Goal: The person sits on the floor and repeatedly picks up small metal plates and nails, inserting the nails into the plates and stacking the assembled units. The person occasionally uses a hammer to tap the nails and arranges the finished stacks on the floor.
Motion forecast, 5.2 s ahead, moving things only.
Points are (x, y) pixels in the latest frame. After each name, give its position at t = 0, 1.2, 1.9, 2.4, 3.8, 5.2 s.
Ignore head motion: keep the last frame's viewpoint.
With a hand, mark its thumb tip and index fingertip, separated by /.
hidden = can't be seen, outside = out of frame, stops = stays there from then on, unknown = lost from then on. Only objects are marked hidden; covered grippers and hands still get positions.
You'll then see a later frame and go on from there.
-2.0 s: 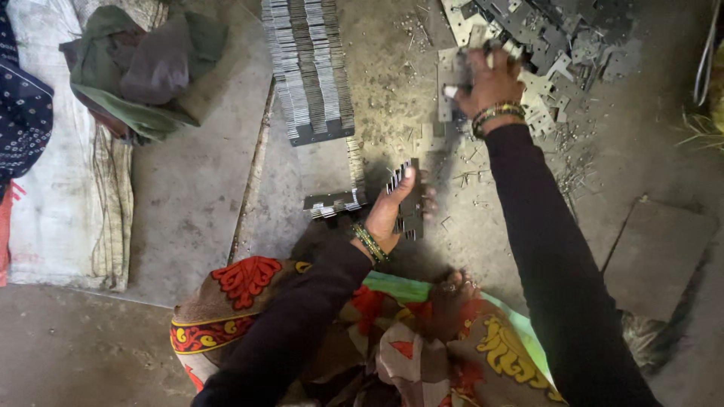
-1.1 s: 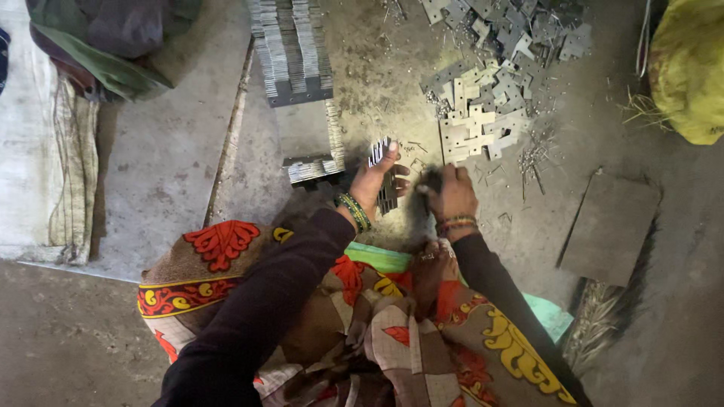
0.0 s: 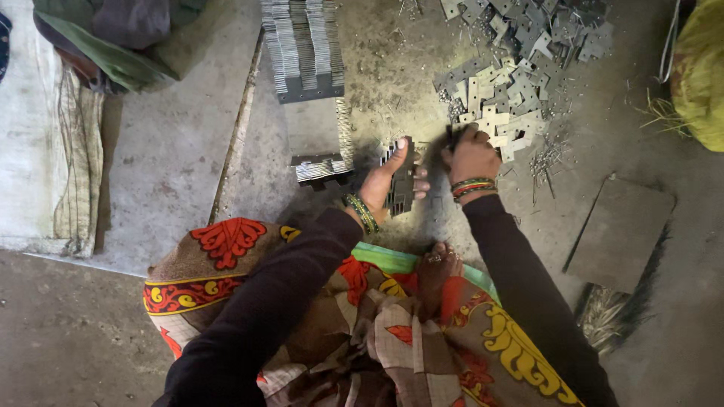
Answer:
thick stack of metal hinge plates: (399, 176) (415, 210) (402, 166) (399, 160) (413, 174) (418, 174)
left hand: (400, 143)/(418, 162) (426, 178)/(440, 202) (402, 144)/(420, 150) (397, 136)/(416, 143) (424, 157)/(425, 158) (415, 152)/(434, 161)
right hand: (445, 153)/(473, 135) (487, 144)/(504, 118) (470, 130)/(488, 102) (484, 122)/(478, 101) (614, 150)/(617, 143) (479, 159)/(481, 141)

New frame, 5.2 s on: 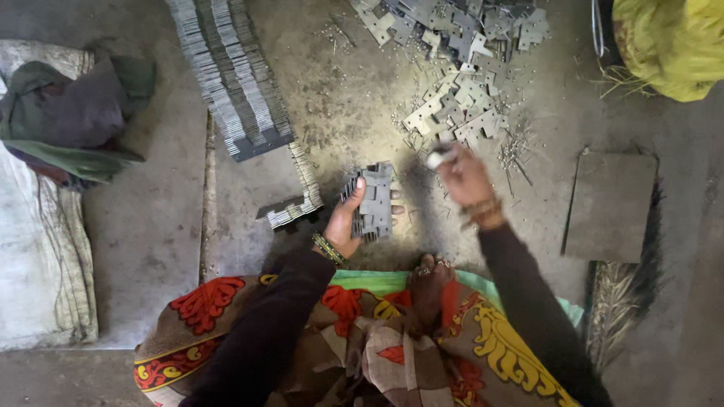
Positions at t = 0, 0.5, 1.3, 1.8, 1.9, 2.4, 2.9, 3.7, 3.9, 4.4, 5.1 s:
thick stack of metal hinge plates: (372, 201) (368, 200) (370, 201) (365, 201) (361, 200) (354, 201) (363, 201) (361, 193) (358, 191) (367, 198) (354, 187)
notched metal hinge plate: hidden hidden hidden hidden hidden hidden hidden (432, 153) (382, 190) hidden hidden
left hand: (361, 182)/(388, 184) (367, 185)/(383, 181) (363, 182)/(383, 180) (365, 187)/(380, 183) (360, 182)/(375, 179) (358, 183)/(366, 184) (360, 184)/(374, 181) (356, 183)/(371, 177) (351, 182)/(363, 177) (357, 182)/(374, 184) (340, 174)/(356, 174)
right hand: (439, 169)/(438, 151) (448, 183)/(449, 171) (450, 162)/(445, 151) (469, 186)/(475, 173) (461, 207)/(467, 187) (402, 193)/(419, 187) (450, 180)/(464, 161) (430, 163)/(437, 150) (422, 163)/(418, 155) (447, 163)/(449, 150) (423, 162)/(425, 152)

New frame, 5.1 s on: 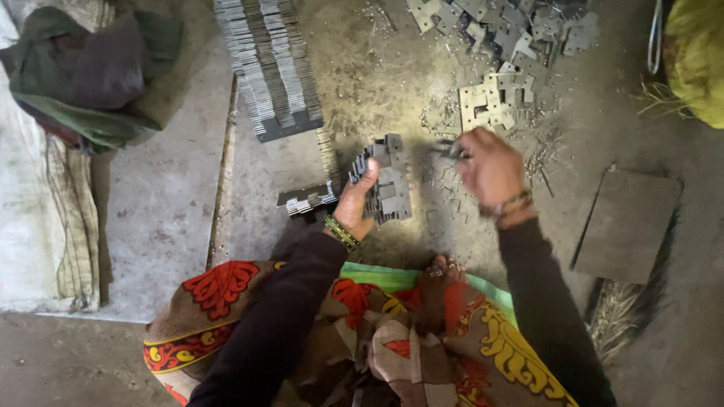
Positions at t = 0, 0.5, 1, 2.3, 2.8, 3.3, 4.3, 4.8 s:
thick stack of metal hinge plates: (384, 180) (386, 182) (385, 186) (397, 197) (394, 193) (395, 197) (360, 217) (375, 197)
left hand: (372, 165)/(386, 166) (354, 159)/(403, 155) (376, 172)/(397, 165) (387, 185)/(395, 182) (384, 179)/(393, 179) (378, 180)/(398, 177) (325, 193)/(361, 188) (337, 179)/(376, 169)
right hand: (454, 161)/(458, 151) (478, 137)/(513, 123) (486, 207)/(486, 193) (489, 186)/(495, 171) (459, 200)/(456, 193) (464, 160)/(486, 171) (448, 208)/(448, 198) (505, 175)/(513, 167)

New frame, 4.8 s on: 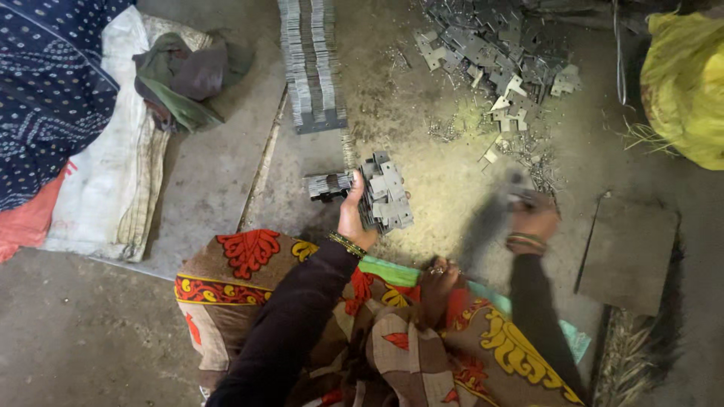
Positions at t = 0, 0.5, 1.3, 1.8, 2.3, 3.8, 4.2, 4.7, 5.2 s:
thick stack of metal hinge plates: (385, 193) (401, 188) (408, 200) (420, 213) (423, 216) (435, 217) stops
left hand: (354, 172)/(388, 171) (371, 167)/(402, 166) (386, 182)/(413, 183) (407, 231)/(410, 188) (412, 232)/(411, 192) (417, 235)/(421, 189) (419, 237)/(423, 193) (416, 233)/(426, 190) (414, 238)/(426, 199)
right hand: (508, 199)/(515, 192) (450, 139)/(453, 132) (403, 223)/(428, 190) (427, 236)/(435, 196) (424, 243)/(449, 202) (432, 244)/(459, 209) (434, 244)/(463, 211) (431, 252)/(460, 214) (428, 247)/(463, 215)

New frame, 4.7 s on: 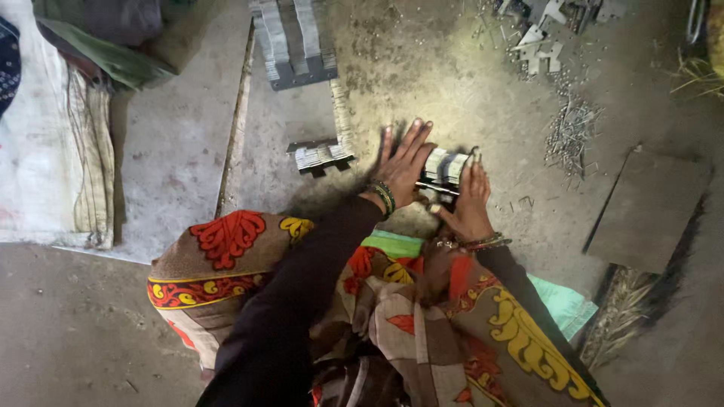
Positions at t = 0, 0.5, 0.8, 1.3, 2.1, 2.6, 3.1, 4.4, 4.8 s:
thick stack of metal hinge plates: (445, 171) (442, 173) (443, 173) (440, 168) (260, 70) (266, 65) hidden hidden hidden
bunch of loose metal hinge plates: hidden hidden hidden hidden hidden hidden hidden (474, 34) (444, 94)
left hand: (419, 190)/(433, 140) (418, 195)/(433, 151) (420, 180)/(432, 150) (424, 190)/(425, 144) (267, 111)/(180, 22) (269, 105)/(204, 2) (362, 104)/(365, 42) (425, 158)/(435, 134) (425, 156)/(437, 132)
right hand: (434, 206)/(468, 164) (431, 202)/(473, 166) (433, 194)/(471, 161) (446, 188)/(465, 142) (298, 103)/(270, 38) (298, 95)/(296, 20) (431, 98)/(431, 49) (466, 49)/outside (601, 1)/outside

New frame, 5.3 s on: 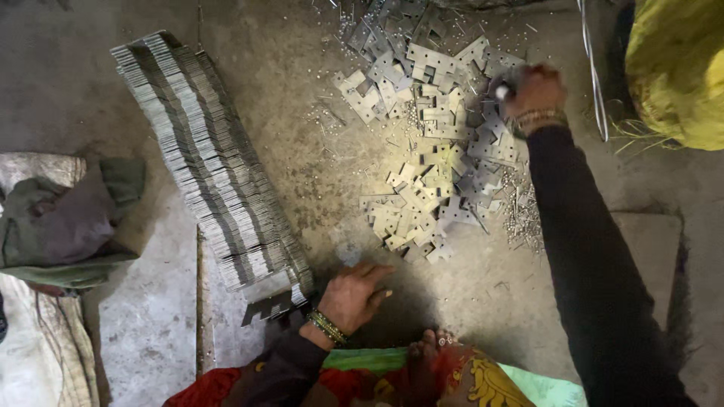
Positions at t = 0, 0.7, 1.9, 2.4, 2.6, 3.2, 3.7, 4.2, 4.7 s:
thin stack of metal hinge plates: hidden hidden hidden (340, 285) (336, 281) (341, 279) (346, 267) (339, 282) (343, 274)
left hand: (384, 295)/(391, 268) (378, 289)/(384, 262) (353, 268)/(360, 259) (341, 257)/(359, 255) (336, 254)/(357, 254) (338, 254)/(364, 256) (348, 251)/(358, 248) (336, 259)/(360, 255) (342, 250)/(361, 246)
right hand: (503, 99)/(518, 79) (493, 115)/(498, 115) (417, 266)/(425, 251) (433, 240)/(451, 214) (428, 247)/(449, 216) (406, 248)/(405, 239) (433, 257)/(447, 243) (395, 243)/(420, 211) (434, 255)/(445, 241)

